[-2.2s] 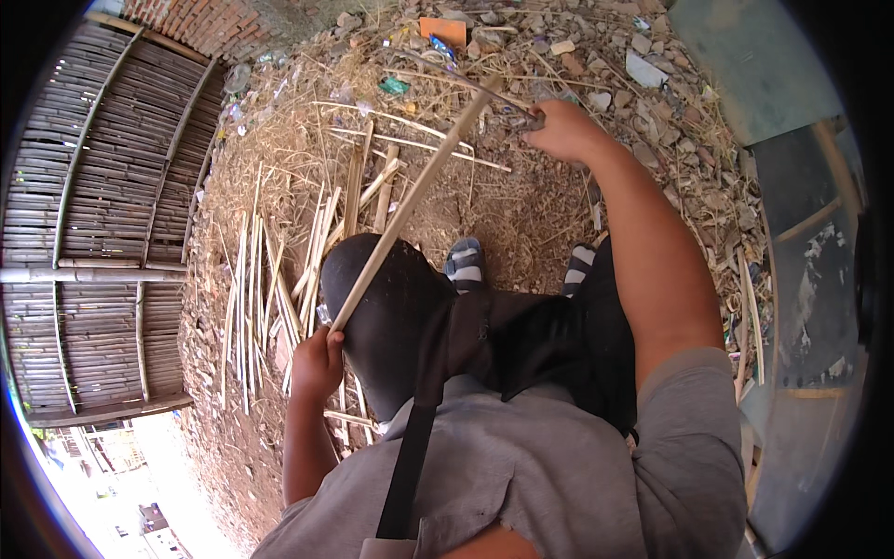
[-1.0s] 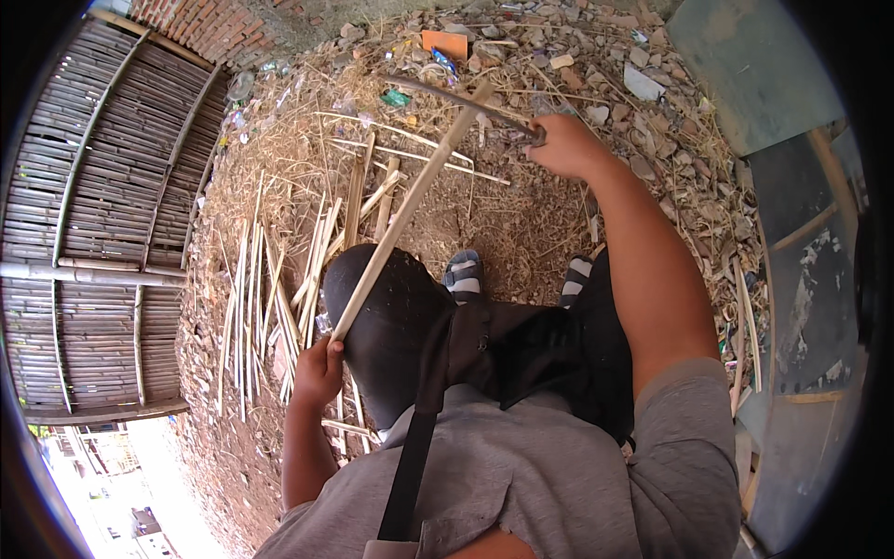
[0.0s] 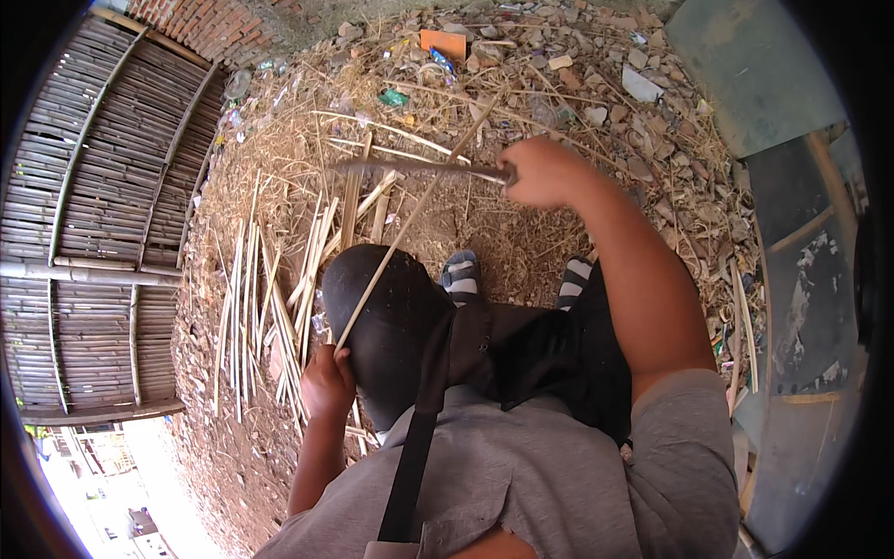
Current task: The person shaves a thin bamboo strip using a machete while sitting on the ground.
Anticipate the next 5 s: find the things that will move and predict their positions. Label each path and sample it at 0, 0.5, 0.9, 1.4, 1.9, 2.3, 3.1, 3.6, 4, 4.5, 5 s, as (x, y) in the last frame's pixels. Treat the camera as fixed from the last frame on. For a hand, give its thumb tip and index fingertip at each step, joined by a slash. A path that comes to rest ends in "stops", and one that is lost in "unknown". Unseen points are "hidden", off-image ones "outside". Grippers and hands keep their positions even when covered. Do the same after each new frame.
machete: (433, 168) (473, 125) (446, 139) (462, 134) (444, 141) (496, 79) (399, 189) (379, 244) (390, 223) (434, 129) (399, 191)
right hand: (515, 190)/(512, 165) (537, 175)/(534, 160) (517, 181)/(513, 165) (522, 184)/(521, 157) (516, 183)/(523, 165) (533, 142)/(548, 119) (475, 217)/(471, 203) (457, 248)/(454, 240) (467, 236)/(463, 223) (506, 173)/(506, 160) (485, 213)/(478, 202)

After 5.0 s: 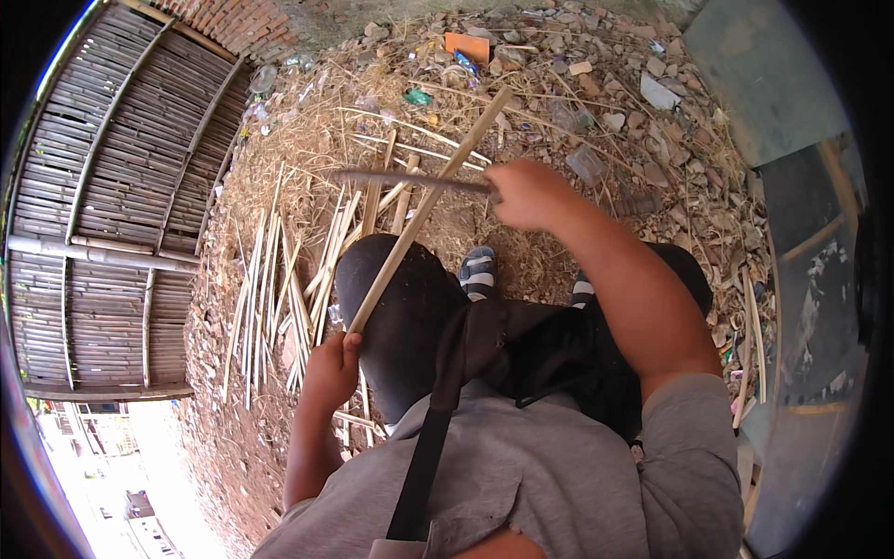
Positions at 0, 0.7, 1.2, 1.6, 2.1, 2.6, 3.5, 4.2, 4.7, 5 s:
machete: (423, 180) (460, 135) (450, 147) (461, 127) (428, 177) (428, 188) (407, 229) (399, 241) (448, 169) (435, 197)
left hand: (354, 335)/(349, 352) (355, 330)/(349, 349) (356, 326)/(351, 344) (355, 324)/(354, 346) (355, 325)/(357, 350) (357, 325)/(357, 347) (367, 325)/(358, 341) stops
right hand: (505, 205)/(498, 194) (527, 181)/(522, 175) (521, 187)/(516, 179) (525, 174)/(521, 163) (506, 202)/(497, 188) (510, 199)/(499, 181) (491, 249)/(477, 224) (487, 239)/(475, 227) (505, 212)/(497, 193) (500, 233)/(492, 213)

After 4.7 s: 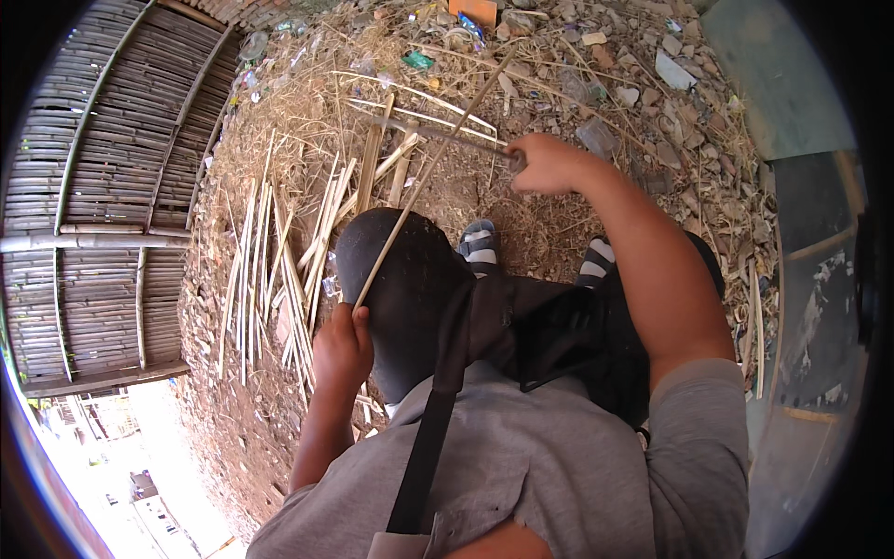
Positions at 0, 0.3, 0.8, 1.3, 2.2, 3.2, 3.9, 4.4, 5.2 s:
machete: (450, 140) (435, 170) (472, 116) (429, 166) (412, 186) (535, 86) (640, 107) (615, 114) (583, 132)
thin bamboo strip: (423, 180) (428, 179) (427, 172) (422, 170) (425, 172) (270, 284) stops
wide bamboo slat: (398, 179) (398, 179) (398, 179) (398, 179) (398, 179) (398, 179) (374, 203) (373, 201) (333, 305)
left hand: (360, 306)/(352, 322) (361, 309)/(352, 323) (361, 308)/(352, 319) (359, 306)/(352, 320) (350, 309)/(344, 328) (349, 307)/(343, 308) (383, 298)/(377, 292) (391, 297)/(384, 296) (358, 331)/(360, 332)
right hand: (512, 189)/(503, 166) (507, 211)/(498, 188) (499, 195)/(509, 187) (500, 195)/(497, 173) (505, 188)/(496, 180) (563, 133)/(575, 108) (675, 180)/(685, 174) (651, 177)/(663, 155) (633, 197)/(632, 162)

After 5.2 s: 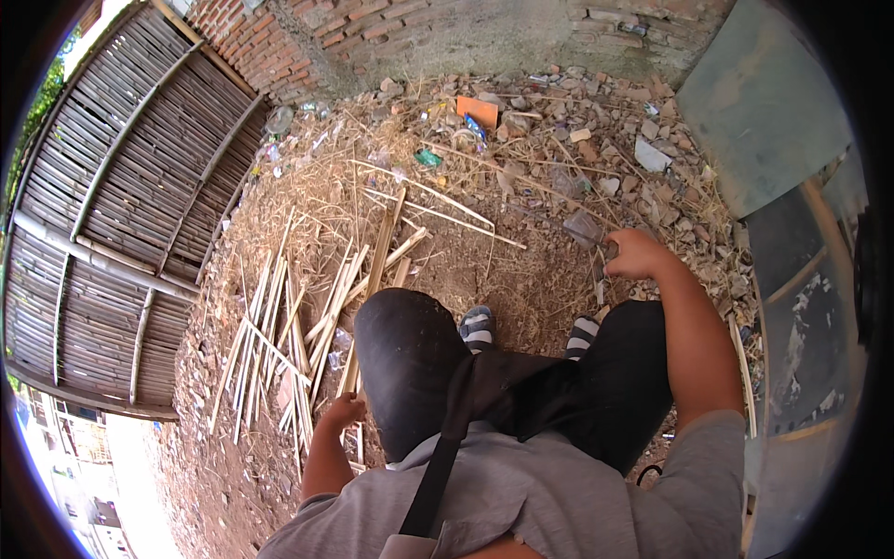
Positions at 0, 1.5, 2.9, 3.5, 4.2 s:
machete: (566, 224) (416, 300) (431, 287) (430, 294) (418, 312)
wide bamboo slat: (352, 363) (448, 264) (456, 260) (460, 273) (449, 270)
left hand: (362, 401)/(363, 403) (376, 397)/(366, 396) (385, 401)/(368, 407) stops
right hand: (608, 275)/(608, 245) (491, 300)/(486, 288) (513, 289)/(505, 281) (507, 289)/(500, 280) (505, 289)/(495, 283)

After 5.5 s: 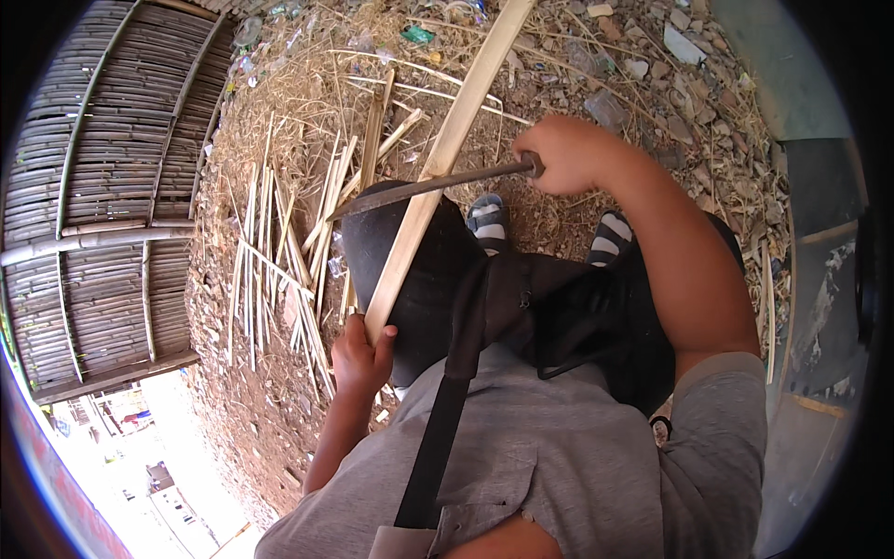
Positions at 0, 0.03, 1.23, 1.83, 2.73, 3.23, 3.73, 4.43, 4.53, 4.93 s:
machete: (444, 182) (437, 183) (416, 213) (441, 170) (418, 143) (423, 182) (456, 109) (450, 143) (442, 128) (443, 124)
right hand: (537, 177)/(526, 168) (539, 179)/(528, 170) (514, 188)/(503, 177) (531, 167)/(522, 158) (521, 166)/(509, 153) (527, 179)/(516, 167) (545, 146)/(533, 133) (523, 177)/(525, 153) (519, 163)/(523, 141) (523, 165)/(528, 146)

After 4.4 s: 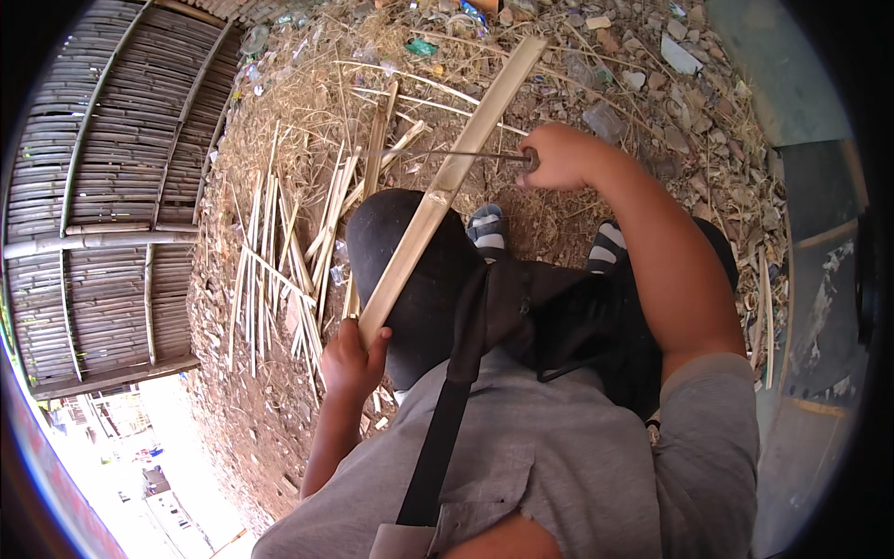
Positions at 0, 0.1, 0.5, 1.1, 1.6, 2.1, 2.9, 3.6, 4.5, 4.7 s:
machete: (454, 152) (446, 137) (447, 134) (440, 166) (474, 115) (445, 139) (439, 139) (456, 122) (453, 117) (450, 149)
right hand: (523, 186)/(526, 163) (519, 173)/(524, 152) (524, 174)/(528, 157) (518, 203)/(515, 169) (534, 184)/(532, 168) (535, 174)/(528, 161) (534, 170)/(525, 158) (531, 161)/(530, 153) (535, 159)/(527, 146) (540, 169)/(533, 156)

